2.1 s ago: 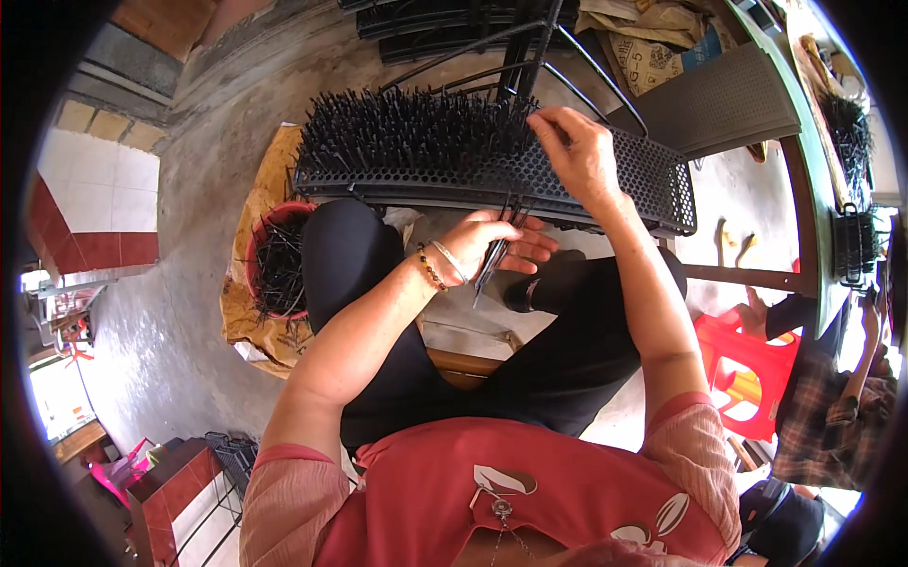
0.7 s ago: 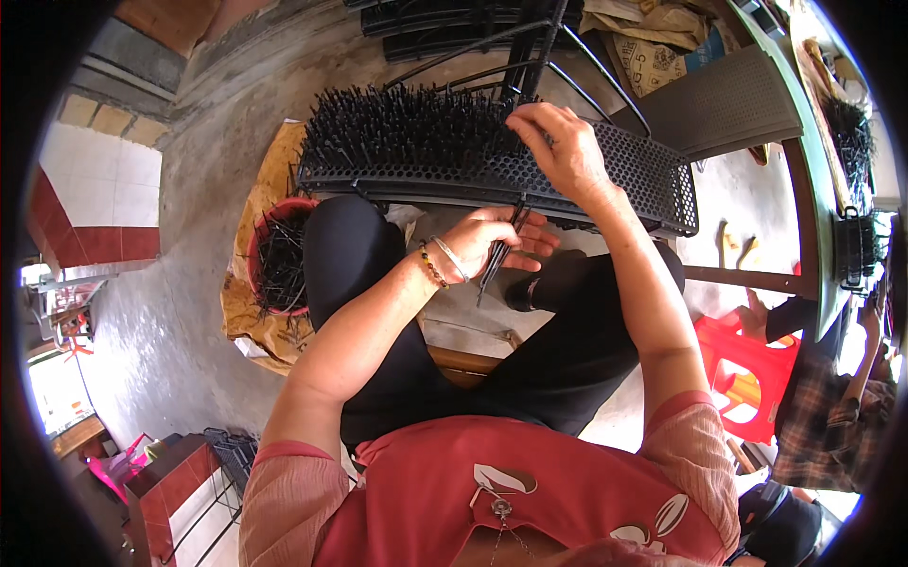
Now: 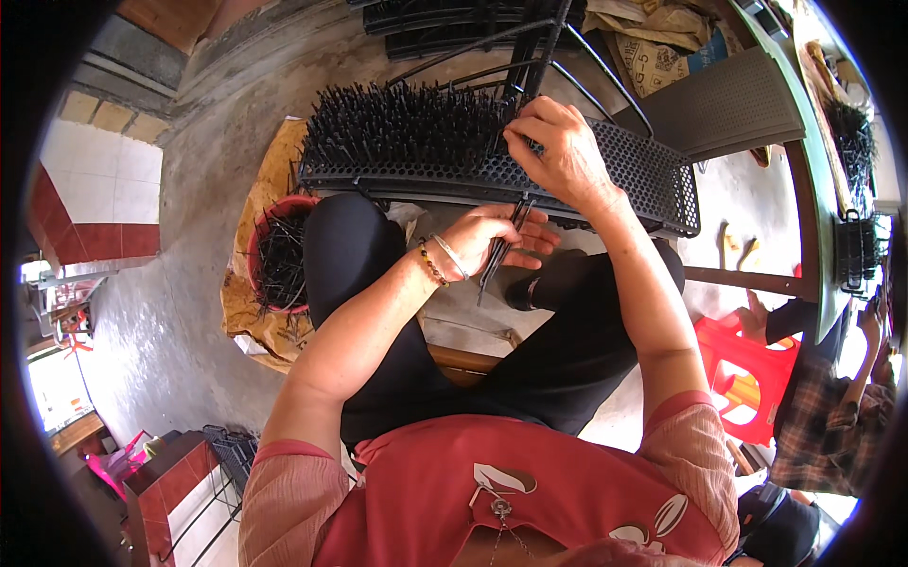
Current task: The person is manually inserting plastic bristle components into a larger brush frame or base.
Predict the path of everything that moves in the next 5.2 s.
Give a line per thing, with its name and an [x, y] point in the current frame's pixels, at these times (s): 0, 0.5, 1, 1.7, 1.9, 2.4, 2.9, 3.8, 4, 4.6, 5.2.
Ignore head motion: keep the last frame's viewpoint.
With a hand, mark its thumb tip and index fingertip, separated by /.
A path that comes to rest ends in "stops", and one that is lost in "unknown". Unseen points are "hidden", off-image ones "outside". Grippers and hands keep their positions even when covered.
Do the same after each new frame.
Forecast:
small bundle of black plastic bristles: [501, 245] [502, 244] [501, 244] [441, 138] [450, 140] [490, 263] [474, 259] [480, 251] [485, 243] [479, 232] [481, 243]
single black plastic bristle: hidden hidden hidden hidden [512, 140] [538, 125] [532, 123] hidden hidden hidden hidden
single black plastic bristle: hidden hidden hidden hidden hidden hidden hidden hidden hidden [511, 187] [507, 121]
left hand: [517, 232]/[548, 219] [518, 234]/[548, 220] [517, 233]/[547, 220] [434, 121]/[426, 91] [429, 121]/[427, 103] [487, 242]/[501, 226] [480, 245]/[497, 241] [489, 244]/[506, 237] [490, 238]/[509, 228] [484, 222]/[504, 215] [487, 242]/[508, 231]
right hand: [514, 139]/[515, 130] [508, 133]/[504, 126] [512, 138]/[510, 123] [508, 161]/[491, 149] [546, 139]/[528, 124] [550, 123]/[542, 119] [538, 119]/[533, 117] [522, 143]/[520, 129] [520, 149]/[518, 136] [524, 148]/[517, 149] [515, 120]/[513, 104]

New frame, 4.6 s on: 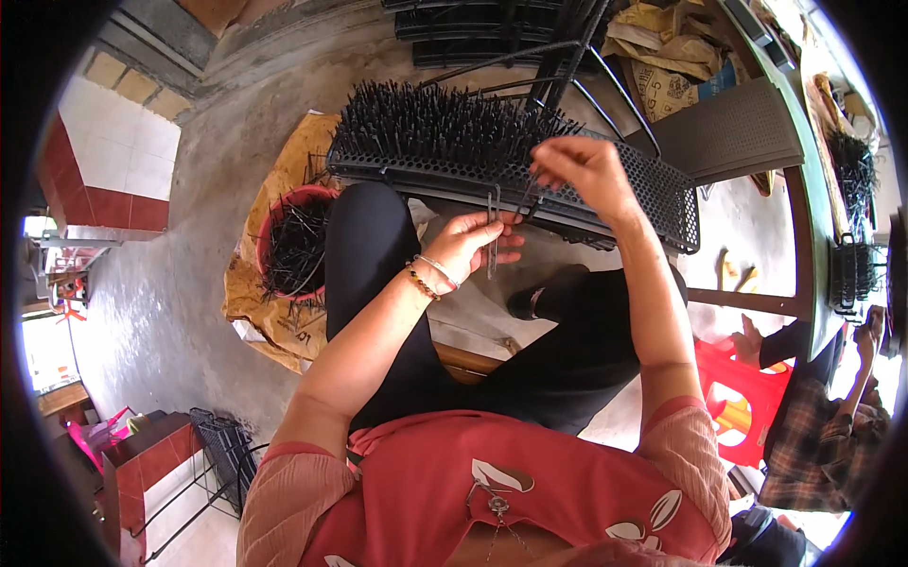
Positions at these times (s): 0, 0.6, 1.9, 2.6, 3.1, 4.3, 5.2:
small bundle of black plastic bristles: [494, 231] [494, 242] [505, 201] [503, 216] [502, 217] hidden hidden
single black plastic bristle: [528, 190] [529, 129] hidden hidden hidden hidden hidden
left hand: [499, 221]/[518, 217] [500, 241]/[520, 233] [505, 227]/[524, 213] stops
right hand: [543, 155]/[536, 156] [537, 128]/[536, 114] [527, 162]/[522, 172] [529, 140]/[531, 116] [517, 152]/[521, 133] [550, 134]/[557, 118] [535, 150]/[538, 140]

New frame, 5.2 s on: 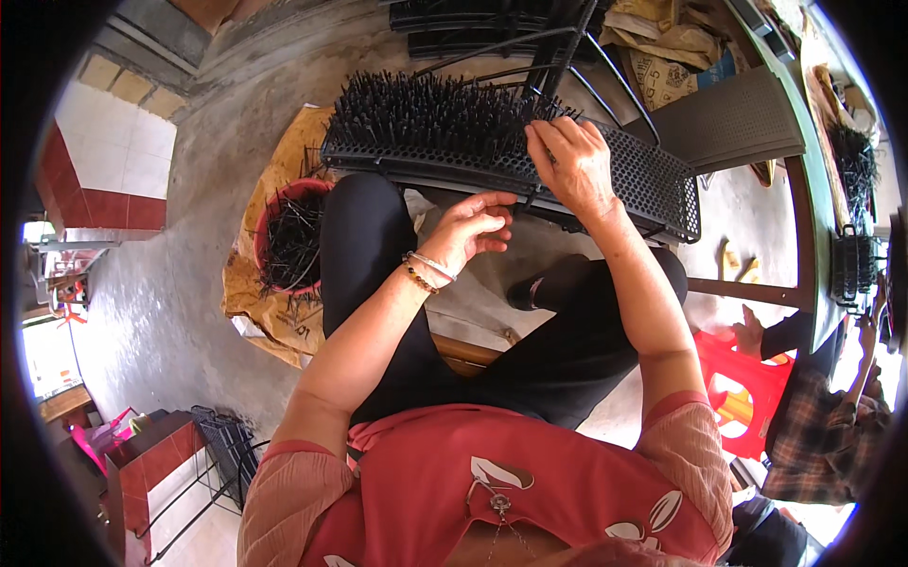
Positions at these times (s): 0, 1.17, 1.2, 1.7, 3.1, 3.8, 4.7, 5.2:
thick bundle of black plastic bristles: hidden hidden hidden hidden hidden [245, 231] [227, 228] [216, 217]
left hand: [498, 218]/[513, 201] [275, 245]/[263, 233] [280, 258]/[265, 246] [326, 254]/[313, 239] [302, 248]/[289, 239] [261, 233]/[253, 231] [211, 211]/[218, 217] [193, 185]/[207, 189]
right hand: [532, 138]/[534, 128] [541, 110]/[541, 102] [533, 110]/[532, 102] [543, 107]/[542, 100] [549, 108]/[546, 100] [549, 104]/[546, 96] [547, 103]/[545, 97] [329, 102]/[312, 46]

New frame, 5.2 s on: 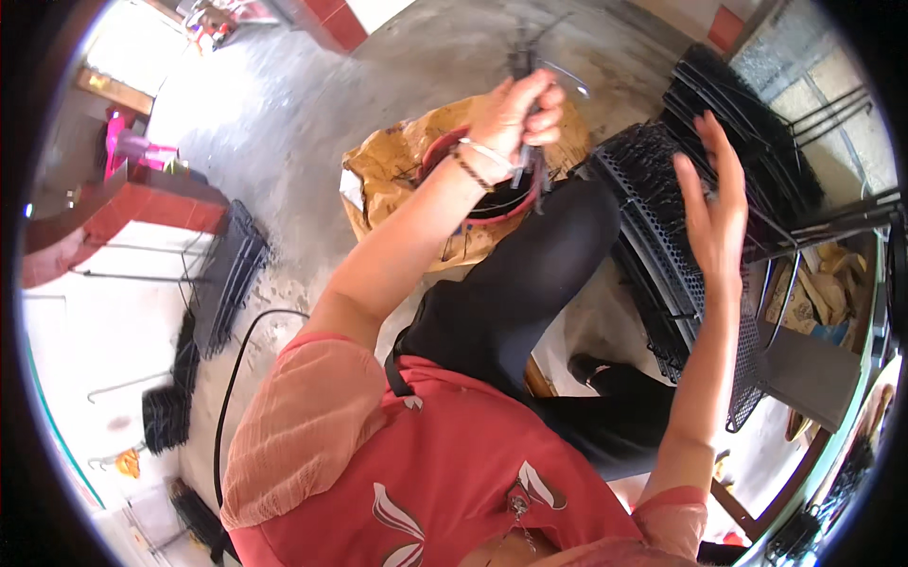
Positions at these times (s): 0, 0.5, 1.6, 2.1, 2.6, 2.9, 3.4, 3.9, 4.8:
thick bundle of black plastic bristles: [529, 113] [493, 115] [465, 148] [530, 156] [707, 284] [689, 303] [683, 315] [683, 319] [669, 327]
single black plastic bristle: hidden hidden hidden [640, 97] [761, 306] [752, 294] hidden hidden hidden
left hand: [542, 73]/[544, 89] [510, 102]/[504, 114] [478, 119]/[480, 139] [539, 88]/[539, 115] [720, 298]/[719, 303] [696, 318]/[694, 325] [694, 330]/[691, 335] [695, 337]/[695, 338] [686, 328]/[679, 342]
right hand: [687, 158]/[712, 118] [515, 106]/[506, 116] [502, 87]/[495, 91] [698, 87]/[693, 79] [785, 303]/[798, 300] [765, 290]/[776, 289] [747, 291]/[752, 289] [739, 308]/[728, 305] [782, 317]/[784, 314]

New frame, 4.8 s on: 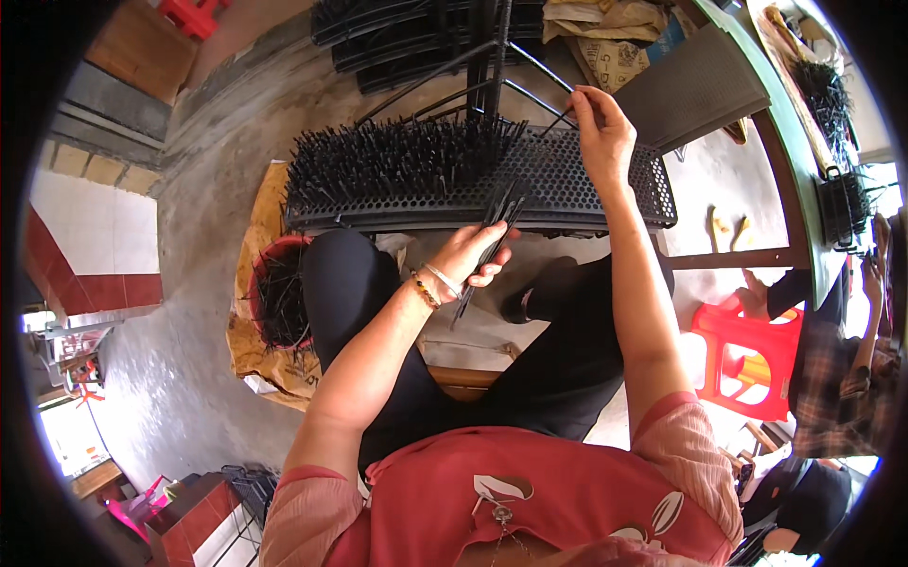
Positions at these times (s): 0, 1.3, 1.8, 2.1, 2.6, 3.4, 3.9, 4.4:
single black plastic bristle: [555, 122] [524, 122] hidden hidden hidden hidden hidden hidden
right hand: [577, 97]/[578, 91] [533, 114]/[532, 102] [535, 108]/[536, 96] [533, 113]/[537, 105] [524, 152]/[518, 158] [543, 105]/[547, 104] [520, 108]/[523, 103] [520, 114]/[522, 108]

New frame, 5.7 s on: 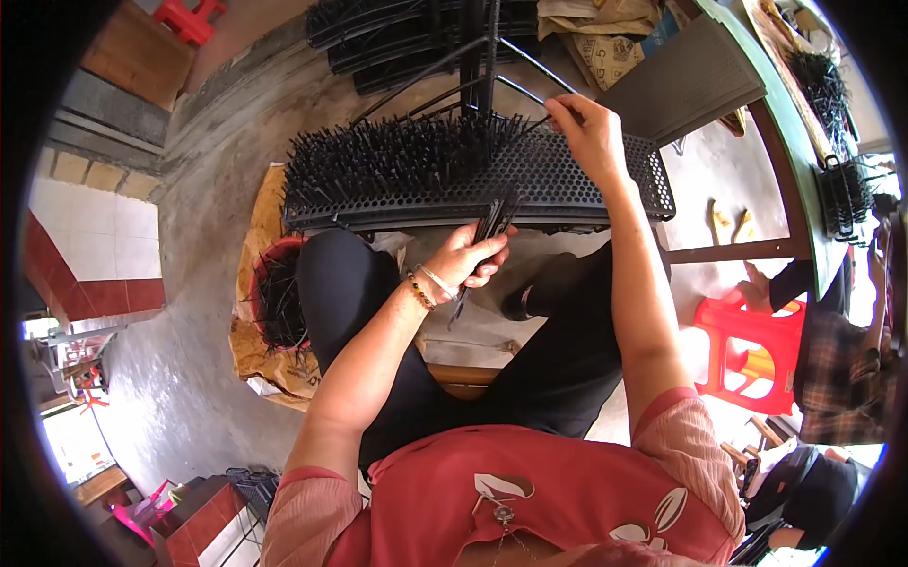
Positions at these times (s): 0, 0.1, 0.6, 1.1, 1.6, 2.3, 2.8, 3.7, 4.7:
single black plastic bristle: hidden hidden hidden hidden hidden [539, 122] [518, 119] hidden hidden
right hand: [551, 106]/[553, 104] [544, 106]/[548, 101] [508, 115]/[511, 109] [511, 120]/[504, 107] [516, 123]/[516, 115] [559, 99]/[555, 97] [528, 106]/[529, 93] [517, 106]/[521, 104] [551, 103]/[548, 98]

